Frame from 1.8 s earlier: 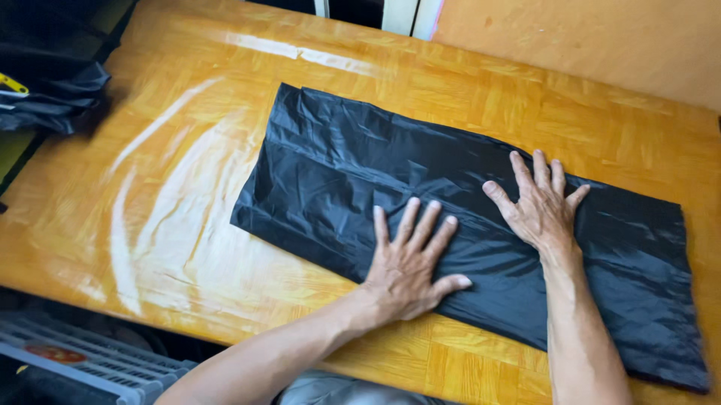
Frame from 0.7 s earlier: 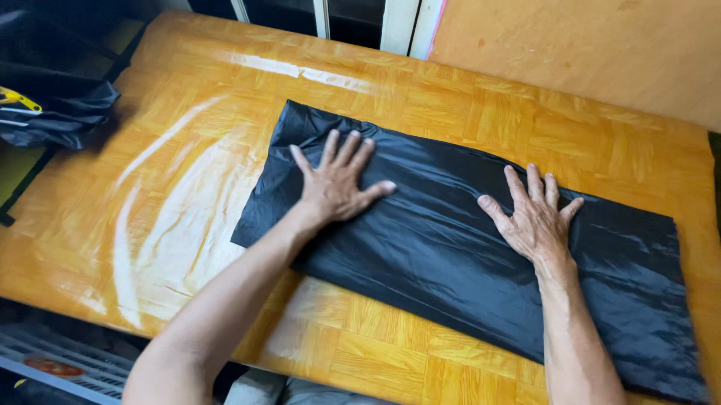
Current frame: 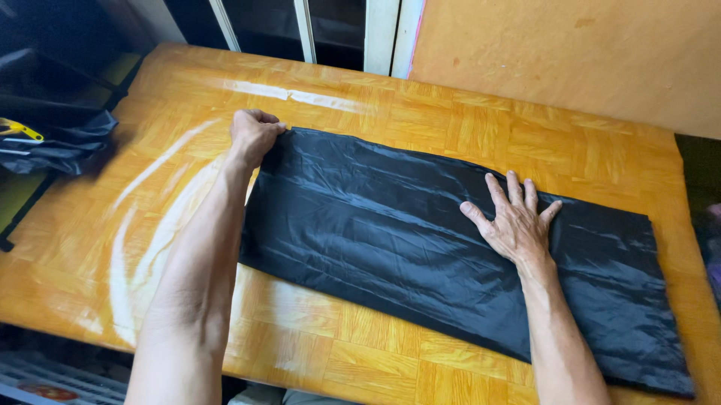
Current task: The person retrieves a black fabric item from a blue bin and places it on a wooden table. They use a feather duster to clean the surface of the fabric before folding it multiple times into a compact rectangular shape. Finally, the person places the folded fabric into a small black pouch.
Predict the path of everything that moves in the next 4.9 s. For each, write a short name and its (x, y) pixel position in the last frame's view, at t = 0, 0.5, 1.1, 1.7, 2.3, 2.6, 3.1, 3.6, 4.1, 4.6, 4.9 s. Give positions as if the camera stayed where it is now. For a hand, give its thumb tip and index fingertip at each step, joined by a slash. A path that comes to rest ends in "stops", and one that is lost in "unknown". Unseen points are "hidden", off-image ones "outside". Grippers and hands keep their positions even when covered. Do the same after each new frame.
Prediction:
black folded fabric: (453, 251) (460, 251) (461, 255) (447, 245) (446, 248) (450, 248) (437, 242) (418, 243) (416, 244) (420, 236) (415, 237)
left hand: (285, 126)/(278, 120) (295, 108)/(280, 89) (335, 148)/(311, 125) (470, 319)/(466, 253) (282, 228)/(256, 199) (411, 204)/(392, 150) (444, 189)/(443, 166) (446, 192)/(445, 165) stops
right hand: (465, 200)/(488, 177) (465, 200)/(488, 174) (466, 201)/(489, 176) (465, 208)/(488, 178) (464, 207)/(486, 179) (467, 204)/(490, 176) (470, 201)/(495, 173) (452, 204)/(480, 179) (527, 197)/(572, 189) (466, 321)/(498, 259) (597, 343)/(649, 316)

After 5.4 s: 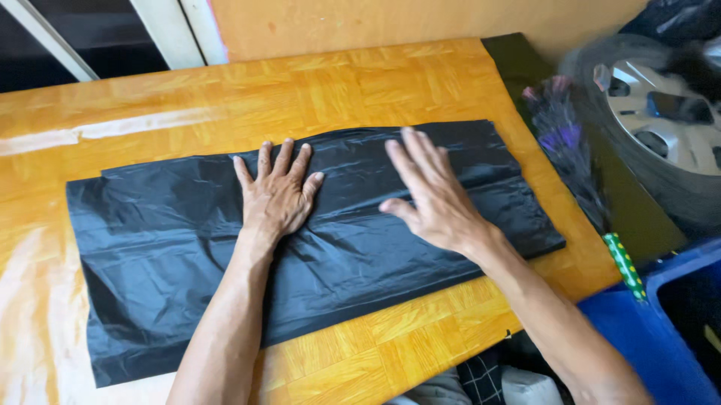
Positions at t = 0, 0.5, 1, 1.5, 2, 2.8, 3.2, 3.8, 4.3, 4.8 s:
black folded fabric: (315, 233) (333, 229) (341, 224) (342, 228) (338, 225) (346, 263) (331, 249) (320, 243) (319, 241) (313, 243)
left hand: (322, 173)/(309, 148) (293, 165)/(276, 142) (57, 194)/outside (394, 281)/(361, 232) (396, 292)/(353, 228) (376, 299)/(370, 270) (323, 303)/(334, 276) (205, 305)/(170, 275) (225, 310)/(232, 281) (289, 279)/(302, 241)
right hand: (381, 205)/(389, 143) (319, 172)/(319, 128) (317, 173)/(320, 130) (318, 173)/(322, 136) (334, 172)/(333, 157) (380, 266)/(376, 280) (366, 261)/(345, 259) (361, 259)/(343, 259) (357, 257)/(340, 259) (327, 338)/(325, 307)

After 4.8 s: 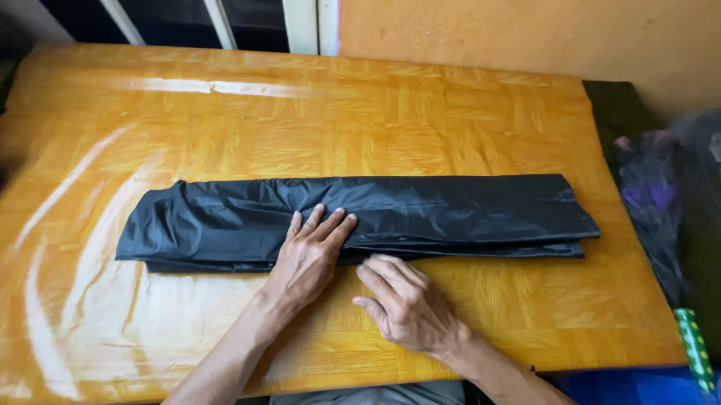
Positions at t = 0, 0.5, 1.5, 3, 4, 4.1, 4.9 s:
black folded fabric: (363, 217) (339, 214) (350, 219) (350, 220) (344, 216) (342, 216) (361, 214)
left hand: (332, 247)/(352, 217) (351, 260)/(359, 223) (414, 269)/(440, 223) (442, 262)/(462, 228) (434, 247)/(457, 224) (437, 243)/(460, 217) (381, 248)/(397, 228)
right hand: (354, 298)/(359, 271) (448, 255)/(445, 232) (500, 238)/(493, 237) (510, 226)/(514, 208) (517, 228)/(488, 207) (503, 220)/(487, 209) (410, 246)/(420, 192)

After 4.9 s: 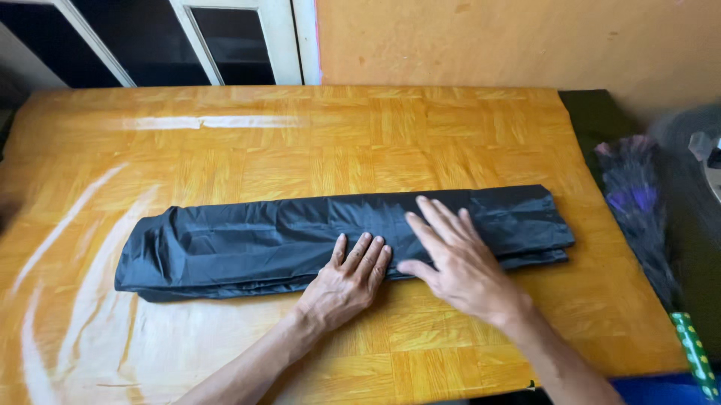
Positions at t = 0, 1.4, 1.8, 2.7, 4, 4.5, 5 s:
black folded fabric: (351, 239) (380, 253) (379, 255) (334, 239) (328, 248) (325, 242) (342, 246)
left hand: (374, 271)/(388, 250) (195, 186)/(192, 194) (253, 200)/(230, 168) (335, 293)/(330, 253) (354, 270)/(341, 210) (351, 273)/(338, 210) (359, 272)/(345, 211)
right hand: (400, 268)/(408, 214) (340, 306)/(335, 230) (338, 303)/(334, 229) (342, 240)/(352, 194) (437, 213)/(481, 185) (347, 245)/(367, 197) (459, 211)/(491, 183)

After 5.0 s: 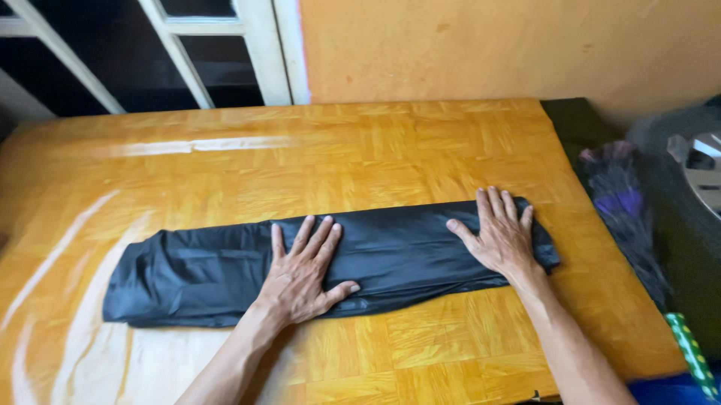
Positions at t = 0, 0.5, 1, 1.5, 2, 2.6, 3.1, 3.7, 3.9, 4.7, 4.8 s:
black folded fabric: (338, 262) (349, 255) (360, 257) (362, 258) (359, 260) (359, 260) (361, 260) (341, 257) (330, 259) stops
left hand: (356, 288)/(339, 227) (363, 301)/(351, 229) (315, 247)/(287, 214) (267, 237)/(242, 217) (258, 242)/(205, 223) (238, 241)/(183, 226) (227, 239)/(164, 227) (370, 257)/(350, 210) (378, 270)/(355, 216) (377, 283)/(357, 219) (380, 283)/(359, 218)
right hand: (451, 221)/(480, 192) (407, 219)/(425, 185) (325, 251)/(331, 207) (320, 259)/(332, 207) (322, 260)/(333, 207) (322, 284)/(326, 212) (322, 284)/(326, 213) (347, 278)/(345, 208) (360, 277)/(362, 205) (337, 256)/(351, 209) (349, 263)/(365, 208)

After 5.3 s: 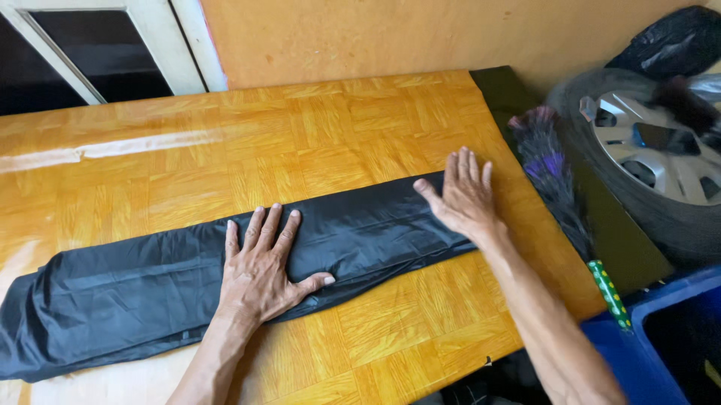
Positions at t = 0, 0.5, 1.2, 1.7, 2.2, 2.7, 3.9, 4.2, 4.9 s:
black folded fabric: (265, 264) (273, 264) (271, 261) (269, 264) (276, 261) (284, 257) (298, 257) stops
left hand: (331, 280)/(298, 213) (330, 280)/(298, 211) (328, 281)/(291, 208) (331, 282)/(290, 211) (328, 279)/(282, 211) (275, 258)/(220, 215) (209, 261)/(144, 237) (170, 261)/(121, 240) (164, 270)/(70, 251)
right hand: (416, 178)/(451, 156) (362, 252)/(369, 191) (298, 233)/(296, 187) (415, 186)/(446, 166) (285, 228)/(283, 190) (282, 243)/(275, 208) (271, 282)/(270, 211) (269, 281)/(271, 211) (268, 290)/(270, 211)

